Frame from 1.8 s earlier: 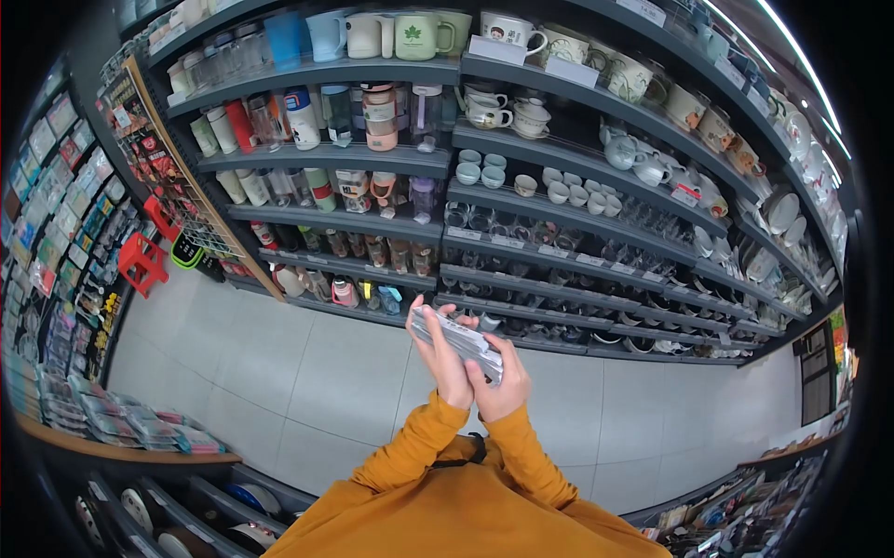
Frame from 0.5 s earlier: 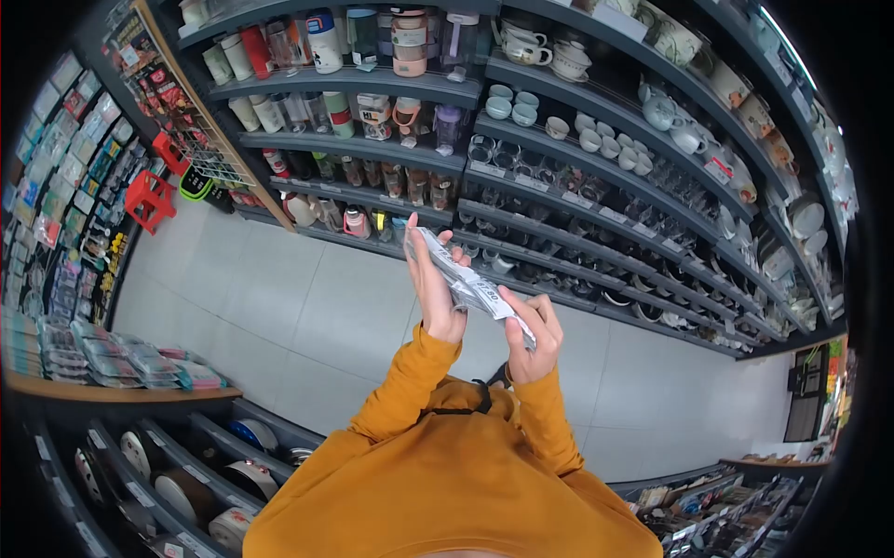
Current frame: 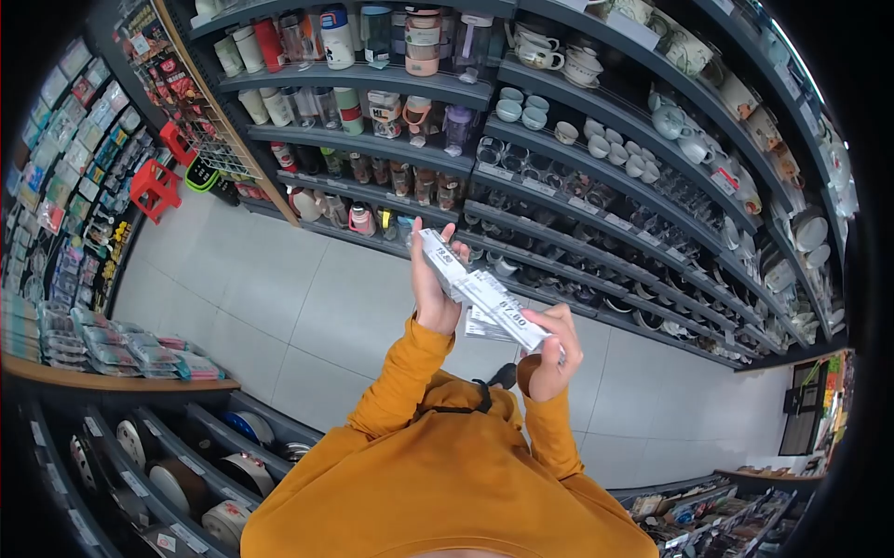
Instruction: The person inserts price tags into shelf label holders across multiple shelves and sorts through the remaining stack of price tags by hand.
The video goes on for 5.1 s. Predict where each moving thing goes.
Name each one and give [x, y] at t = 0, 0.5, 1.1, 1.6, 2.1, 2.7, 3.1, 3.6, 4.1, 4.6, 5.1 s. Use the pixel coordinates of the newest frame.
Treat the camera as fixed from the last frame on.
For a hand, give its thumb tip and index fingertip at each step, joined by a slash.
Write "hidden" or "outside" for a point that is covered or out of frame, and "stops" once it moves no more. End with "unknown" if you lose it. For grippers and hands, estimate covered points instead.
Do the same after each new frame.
stack of white price tags: [472, 289] [478, 275] [487, 270] [496, 262] [482, 246] [468, 241] [430, 226] [481, 276] [473, 310] [470, 258] [480, 265]
white price tag marked 39.50: hidden hidden hidden hidden hidden [500, 258] hidden hidden hidden [475, 253] [487, 256]
left hand: [411, 234]/[423, 219] [451, 237]/[451, 212] [500, 241]/[479, 214] [491, 234]/[482, 210] [466, 219]/[456, 197] [445, 211]/[439, 195] [408, 210]/[406, 194] [468, 231]/[487, 232] [489, 307]/[485, 282] [479, 256]/[491, 247] [491, 255]/[498, 240]
right hand: [550, 333]/[527, 314] [494, 297]/[514, 273] [481, 296]/[523, 255] [510, 286]/[526, 258] [507, 281]/[529, 251] [505, 279]/[522, 250] [535, 290]/[530, 271] [469, 309]/[500, 262] [458, 342]/[466, 288] [504, 280]/[531, 249] [510, 276]/[513, 265]

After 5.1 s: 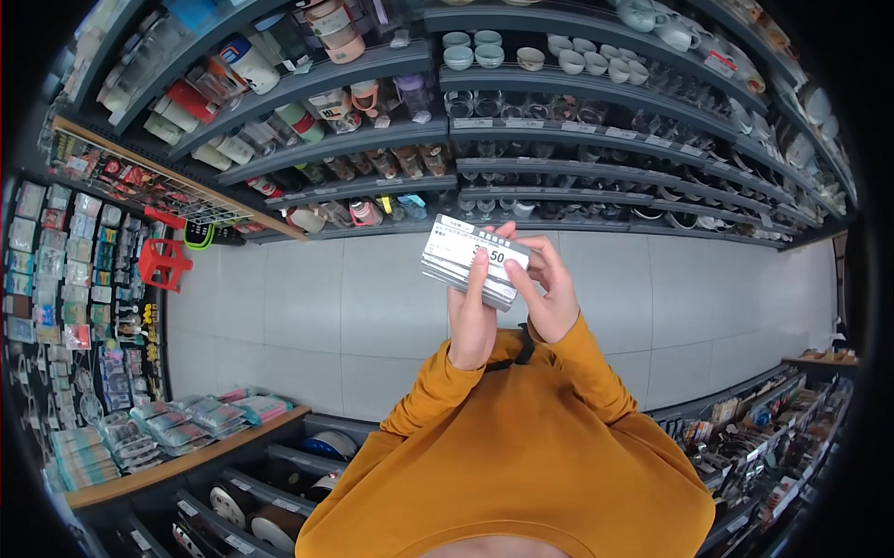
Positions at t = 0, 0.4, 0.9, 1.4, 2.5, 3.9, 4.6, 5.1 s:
stack of white price tags: [472, 265] [481, 253] [478, 256] [484, 242] [488, 248] [272, 323] [206, 275] [198, 222]
white price tag marked 39.50: [476, 251] [485, 245] [480, 249] [489, 238] [498, 235] [283, 304] [223, 200] [270, 147]
white price tag marked 1.80: hidden hidden hidden hidden hidden hidden [208, 271] [199, 219]
left hand: [478, 253]/[485, 226] [492, 252]/[496, 230] [497, 251]/[497, 225] [490, 236]/[496, 213] [494, 249]/[498, 230] [272, 316]/[279, 305] [201, 270]/[212, 261] [195, 219]/[205, 210]
right hand: [509, 268]/[511, 250] [519, 260]/[517, 236] [515, 262]/[508, 233] [527, 248]/[529, 217] [540, 232]/[539, 227] [294, 304]/[291, 287] [227, 196]/[228, 187] [277, 143]/[280, 140]

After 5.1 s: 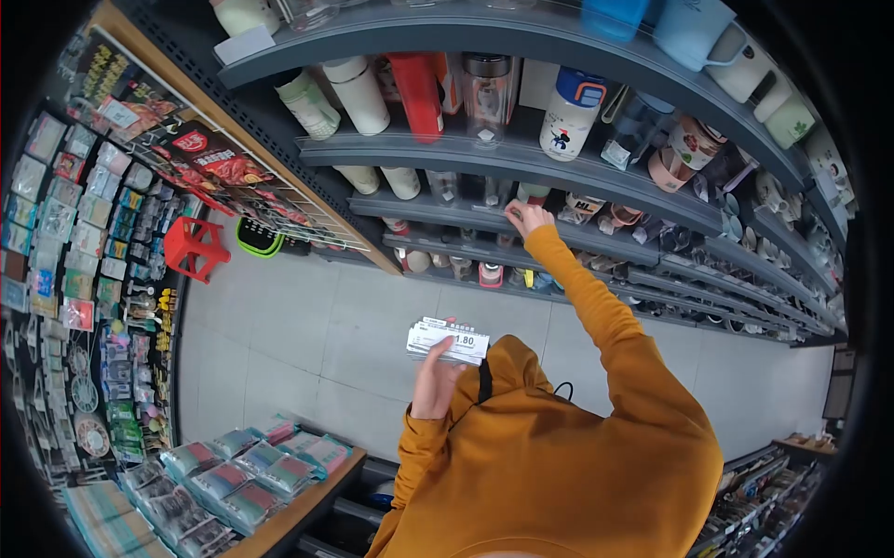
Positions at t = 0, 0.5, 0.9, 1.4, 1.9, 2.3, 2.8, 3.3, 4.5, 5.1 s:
stack of white price tags: [447, 342] [406, 306] [367, 292] [372, 287] [461, 327] [557, 375] [594, 409] [669, 409] [794, 408] [802, 376]
white price tag marked 1.80: [450, 338] [409, 304] [370, 290] [378, 283] [479, 314] [577, 363] [618, 393] [692, 398] [801, 399] [805, 371]
white price tag marked 7.80: hidden hidden hidden hidden hidden hidden [596, 412] [669, 412] [794, 410] [802, 377]
left hand: [448, 341]/[452, 319] [404, 303]/[416, 293] [365, 288]/[380, 281] [369, 288]/[385, 276] [469, 329]/[479, 310] [569, 376]/[570, 345] [602, 402]/[605, 387] [677, 405]/[677, 389] [798, 406]/[797, 401] [806, 374]/[803, 371]
right hand: [509, 215]/[513, 211] [508, 213]/[509, 210] [505, 214]/[506, 212] [494, 218]/[494, 212] [519, 329]/[521, 311] [608, 382]/[614, 366] [643, 411]/[654, 390] [704, 424]/[717, 403] [801, 412]/[802, 401] [806, 377]/[804, 374]

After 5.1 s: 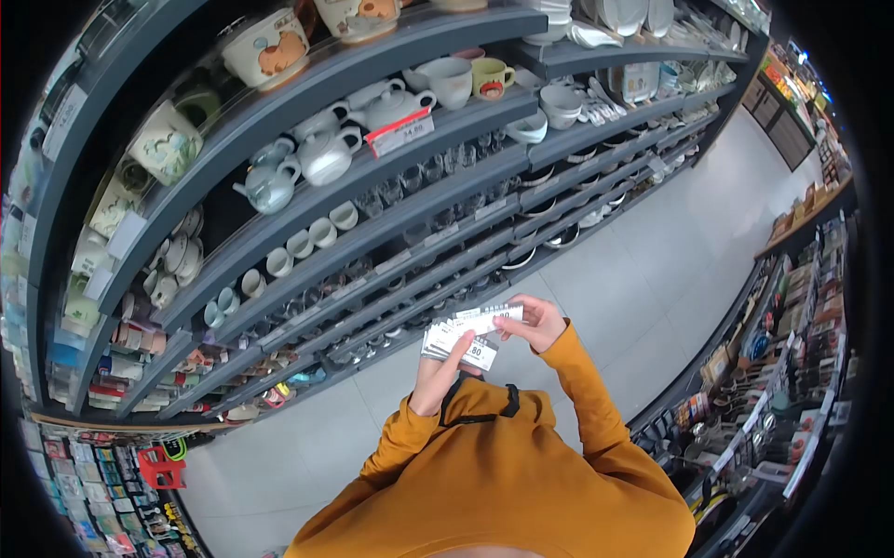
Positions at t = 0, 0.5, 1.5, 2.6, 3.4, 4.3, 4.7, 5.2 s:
stack of white price tags: [460, 347] [497, 281] [584, 244] [590, 245] [592, 244] [577, 198] [585, 184] [583, 195]
white price tag marked 1.80: [489, 319] [555, 147] [525, 130] [494, 155] [500, 151] stops
white price tag marked 7.80: [464, 347] [501, 281] [586, 242] [592, 243] [594, 243] [577, 192] [588, 173] [583, 176]
left hand: [469, 335]/[475, 327] [502, 269]/[503, 268] [584, 232]/[580, 233] [590, 234]/[585, 234] [594, 235]/[587, 232] [579, 195]/[567, 189] [588, 178]/[580, 173] [586, 182]/[578, 179]
right hand: [501, 326]/[500, 321] [564, 148]/[560, 140] [536, 121]/[526, 120] [511, 147]/[503, 142] [528, 134]/[521, 129] [567, 131]/[555, 120] [613, 169]/[604, 161] [603, 165]/[595, 156]

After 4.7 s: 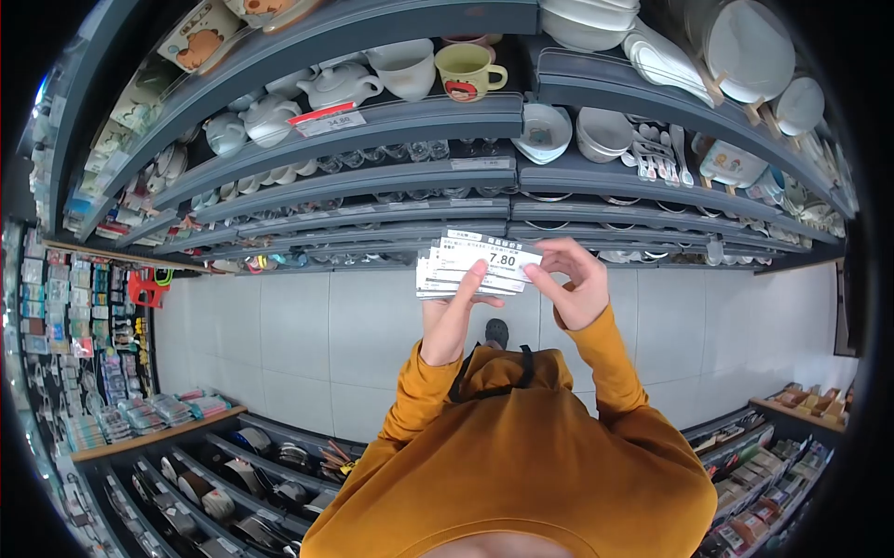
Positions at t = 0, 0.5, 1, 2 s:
stack of white price tags: [471, 271] [458, 282] [433, 286] [219, 377]
white price tag marked 7.80: [489, 258] [479, 258] [448, 258] [208, 359]
left hand: [477, 266]/[481, 252] [470, 271]/[473, 257] [434, 280]/[442, 258] [216, 373]/[222, 360]
right hand: [530, 272]/[531, 253] [522, 259]/[523, 240] [483, 264]/[482, 239] [219, 366]/[215, 351]

